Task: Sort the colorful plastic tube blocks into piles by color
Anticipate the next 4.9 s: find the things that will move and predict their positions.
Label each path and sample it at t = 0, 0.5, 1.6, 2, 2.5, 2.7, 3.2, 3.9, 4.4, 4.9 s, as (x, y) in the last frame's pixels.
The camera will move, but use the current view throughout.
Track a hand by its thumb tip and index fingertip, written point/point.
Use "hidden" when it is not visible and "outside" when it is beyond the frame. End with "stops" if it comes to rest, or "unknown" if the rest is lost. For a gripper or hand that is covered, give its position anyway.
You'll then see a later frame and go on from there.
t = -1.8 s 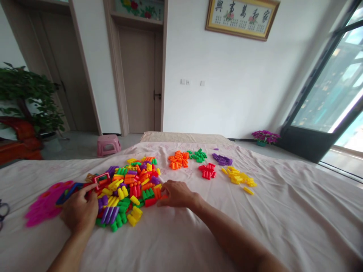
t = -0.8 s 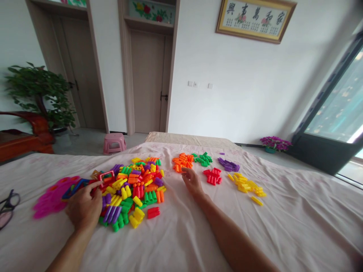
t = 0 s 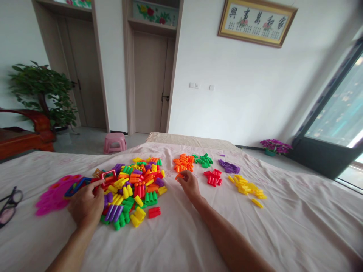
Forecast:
red tube block: (154, 212) (154, 212) (182, 174) (211, 174) hidden hidden hidden hidden hidden hidden
yellow tube block: (162, 190) (162, 190) (162, 190) (162, 190) (162, 190) (162, 191) (172, 183) (261, 194) stops
right hand: (179, 178)/(180, 175) (178, 178)/(177, 176) (184, 176)/(183, 175) (212, 171)/(209, 169) (166, 192)/(163, 189) (162, 195)/(161, 189) (173, 187)/(169, 181) (244, 177)/(250, 174) (183, 174)/(181, 173) (165, 180)/(164, 180)

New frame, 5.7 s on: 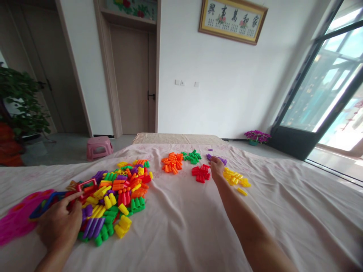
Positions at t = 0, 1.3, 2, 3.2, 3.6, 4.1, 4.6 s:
red tube block: (146, 179) (154, 176) hidden hidden hidden hidden hidden
orange tube block: hidden (144, 186) (144, 186) (166, 167) hidden hidden hidden
orange tube block: (140, 191) (140, 191) (140, 191) (140, 191) (140, 191) (140, 191) (145, 184)
right hand: (209, 162)/(209, 157) (151, 180)/(153, 175) (198, 165)/(198, 159) (164, 170)/(162, 168) (181, 169)/(178, 163) (148, 186)/(147, 184) (147, 187)/(147, 182)

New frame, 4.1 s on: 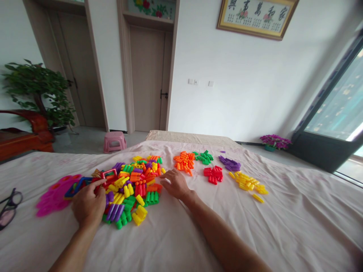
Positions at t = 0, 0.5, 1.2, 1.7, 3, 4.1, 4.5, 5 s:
orange tube block: (155, 187) (160, 180) (190, 171) hidden hidden hidden hidden hidden
single yellow tube block: (163, 171) (163, 171) (163, 171) (163, 171) (166, 173) (239, 173) hidden hidden
green tube block: (154, 197) (154, 197) (154, 197) (154, 197) (154, 197) (154, 197) (154, 197) (160, 192)
right hand: (162, 182)/(161, 180) (161, 183)/(160, 177) (192, 166)/(192, 163) (190, 167)/(189, 174) (168, 175)/(167, 177) (236, 172)/(234, 168) (167, 183)/(166, 179) (159, 198)/(157, 191)

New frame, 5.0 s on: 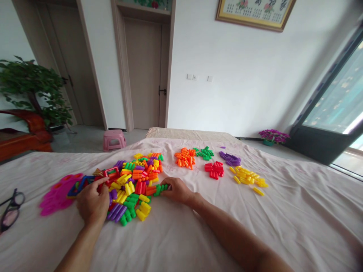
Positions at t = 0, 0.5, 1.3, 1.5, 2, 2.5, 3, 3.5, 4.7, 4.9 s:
green tube block: (162, 188) (206, 153) hidden hidden hidden hidden hidden hidden hidden hidden
green tube block: (156, 193) (156, 193) (156, 193) (159, 191) (164, 188) (197, 158) hidden hidden hidden hidden
right hand: (162, 194)/(160, 188) (203, 156)/(203, 156) (161, 191)/(160, 184) (156, 197)/(157, 186) (161, 198)/(161, 185) (191, 161)/(193, 163) (201, 160)/(201, 156) (159, 187)/(157, 184) (177, 170)/(173, 167) (167, 171)/(164, 167)

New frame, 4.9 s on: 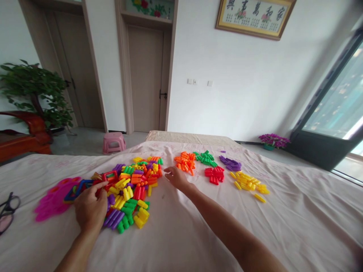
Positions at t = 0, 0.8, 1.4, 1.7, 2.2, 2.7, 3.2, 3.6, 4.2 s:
red tube block: (159, 173) (186, 164) (200, 164) hidden hidden hidden hidden hidden hidden
orange tube block: hidden (160, 173) (160, 173) (160, 173) (160, 176) (185, 161) hidden hidden hidden
orange tube block: (152, 181) (152, 181) (152, 181) (152, 181) (152, 181) (152, 181) (152, 181) (155, 178) (188, 161)
right hand: (167, 175)/(164, 171) (182, 158)/(182, 162) (206, 159)/(204, 160) (168, 170)/(167, 164) (159, 179)/(159, 171) (181, 163)/(184, 157) (158, 177)/(156, 174) (155, 180)/(155, 175) (187, 161)/(188, 159)

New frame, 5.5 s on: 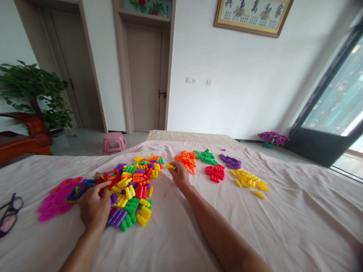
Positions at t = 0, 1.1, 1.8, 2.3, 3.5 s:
yellow tube block: (170, 166) (243, 173) hidden hidden hidden
single yellow tube block: (150, 191) (150, 191) (150, 191) (153, 198) hidden
left hand: (106, 187)/(109, 182) (107, 187)/(108, 182) (106, 187)/(109, 182) (107, 187)/(109, 182) (126, 188)/(126, 179)
right hand: (170, 169)/(170, 165) (239, 170)/(244, 167) (161, 194)/(154, 182) (153, 200)/(154, 196) (201, 163)/(202, 160)

